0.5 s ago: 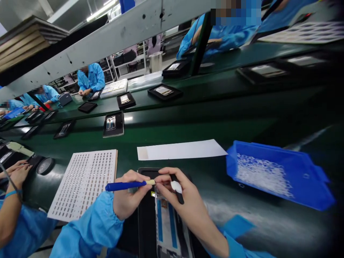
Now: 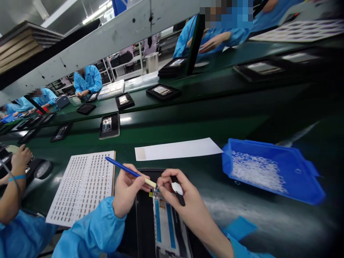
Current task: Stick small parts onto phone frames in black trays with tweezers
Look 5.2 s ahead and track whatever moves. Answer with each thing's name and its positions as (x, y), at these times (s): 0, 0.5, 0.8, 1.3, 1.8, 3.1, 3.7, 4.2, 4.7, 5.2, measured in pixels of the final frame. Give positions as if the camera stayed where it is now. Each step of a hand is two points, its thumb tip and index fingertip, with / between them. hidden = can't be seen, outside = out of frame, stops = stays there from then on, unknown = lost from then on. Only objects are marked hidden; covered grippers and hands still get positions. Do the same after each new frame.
blue pen-shaped pick tool: (130, 171) (133, 172) (149, 176) (155, 177) (166, 185) (158, 214) (145, 162) stops
black tweezers with white pad: (177, 191) (266, 165) (189, 196) (186, 191) (186, 192) (203, 174) (159, 139) (156, 141) stops
left hand: (145, 175)/(135, 172) (148, 177)/(141, 174) (162, 182)/(160, 180) (167, 183)/(165, 182) (173, 187)/(171, 186) (155, 194)/(162, 186) (139, 160)/(147, 155) (140, 161)/(148, 156) stops
right hand: (160, 184)/(162, 179) (243, 166)/(240, 158) (182, 185)/(176, 183) (180, 184)/(176, 184) (184, 189)/(175, 185) (185, 168)/(176, 161) (150, 141)/(152, 143) stops

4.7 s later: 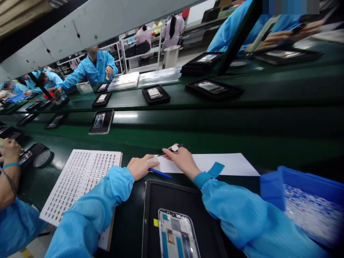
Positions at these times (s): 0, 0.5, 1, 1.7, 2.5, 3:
blue pen-shaped pick tool: (156, 172) (157, 171) (156, 170) (170, 186) (180, 201) (183, 205)
black tweezers with white pad: (173, 149) (172, 148) (187, 147) (227, 217) (222, 220) (221, 219)
left hand: (149, 168)/(159, 163) (151, 167)/(159, 163) (150, 167)/(158, 162) (174, 194)/(173, 194) (178, 208)/(171, 207) (178, 211)/(172, 207)
right hand: (163, 149)/(166, 152) (163, 148)/(164, 151) (173, 143)/(175, 148) (200, 205)/(203, 215) (198, 209)/(203, 221) (198, 210)/(204, 222)

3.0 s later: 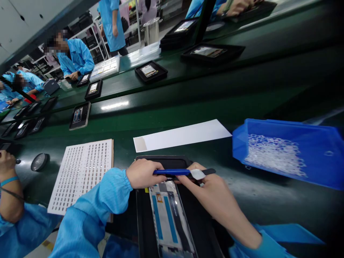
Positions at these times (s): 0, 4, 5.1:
blue pen-shaped pick tool: (169, 172) (85, 175) (118, 187)
black tweezers with white pad: (196, 174) (168, 196) (170, 196)
left hand: (165, 178)/(161, 176) (97, 174)/(92, 173) (135, 186)/(129, 185)
right hand: (178, 172)/(185, 181) (151, 187)/(147, 173) (149, 187)/(150, 183)

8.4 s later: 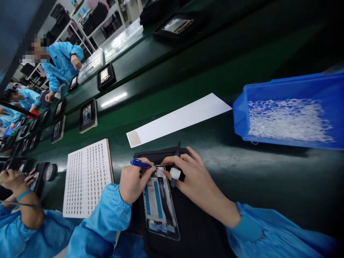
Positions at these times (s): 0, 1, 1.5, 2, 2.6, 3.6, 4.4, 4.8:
blue pen-shaped pick tool: (144, 165) (157, 184) (142, 165) (132, 151) (141, 148) (146, 151) (161, 157) (162, 157)
black tweezers with white pad: (175, 173) (181, 173) (185, 150) (189, 124) (148, 123) (190, 168) (185, 169) (185, 168)
left hand: (152, 167)/(153, 165) (145, 173)/(152, 169) (154, 172)/(156, 166) (127, 146)/(131, 143) (132, 148)/(141, 139) (147, 153)/(148, 154) (158, 162)/(156, 164) (158, 162)/(157, 163)

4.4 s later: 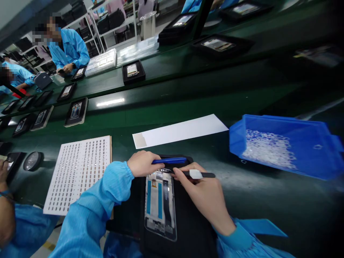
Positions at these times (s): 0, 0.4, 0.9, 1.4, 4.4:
blue pen-shaped pick tool: (167, 161) (167, 161) (170, 163) (170, 163) (83, 173)
left hand: (163, 165)/(160, 167) (163, 165)/(160, 166) (162, 167)/(161, 166) (162, 168)/(161, 166) (98, 171)/(94, 170)

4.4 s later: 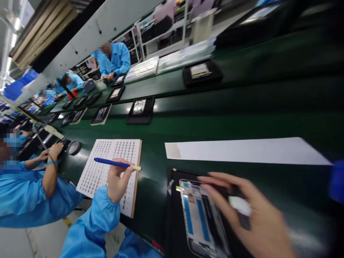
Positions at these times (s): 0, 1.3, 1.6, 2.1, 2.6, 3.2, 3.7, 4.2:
blue pen-shaped pick tool: (117, 164) (166, 170) (174, 171) (193, 188) (198, 196) (206, 213) (219, 228) (217, 230)
black tweezers with white pad: hidden outside (233, 200) (239, 222) (237, 221) (239, 222) (244, 223) (291, 228)
left hand: (130, 166)/(126, 164) (186, 179)/(175, 174) (190, 180)/(184, 174) (206, 197)/(206, 193) (211, 200)/(212, 198) (218, 207)/(222, 208) (203, 201)/(211, 203) (200, 204)/(207, 200)

